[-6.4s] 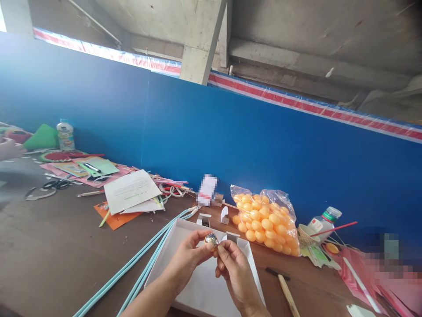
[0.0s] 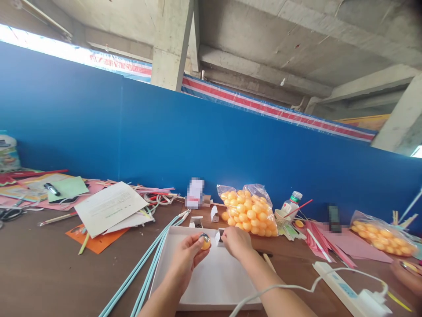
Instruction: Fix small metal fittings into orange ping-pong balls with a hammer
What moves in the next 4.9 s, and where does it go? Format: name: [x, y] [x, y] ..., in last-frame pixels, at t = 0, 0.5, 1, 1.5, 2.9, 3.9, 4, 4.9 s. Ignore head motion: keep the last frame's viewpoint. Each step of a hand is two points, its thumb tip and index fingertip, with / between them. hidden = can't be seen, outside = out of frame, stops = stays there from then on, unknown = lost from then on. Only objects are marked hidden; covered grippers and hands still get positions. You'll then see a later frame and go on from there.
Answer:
right hand: [227, 235]/[227, 240] [220, 237]/[225, 237] [224, 240]/[225, 239] [227, 232]/[227, 237] [213, 242]/[212, 250] [215, 238]/[210, 247] [217, 236]/[212, 248] [220, 236]/[217, 238]

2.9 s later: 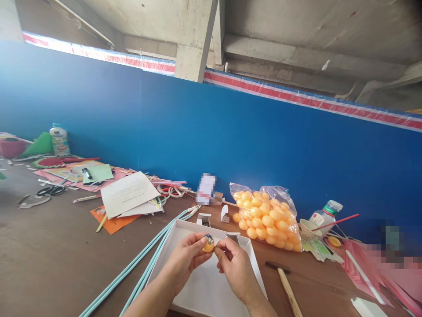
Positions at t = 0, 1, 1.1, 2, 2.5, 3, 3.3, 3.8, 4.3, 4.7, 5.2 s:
right hand: [216, 246]/[215, 254] [219, 241]/[213, 250] [221, 239]/[215, 252] [224, 241]/[221, 242] [217, 245]/[214, 248] [217, 245]/[216, 248] stops

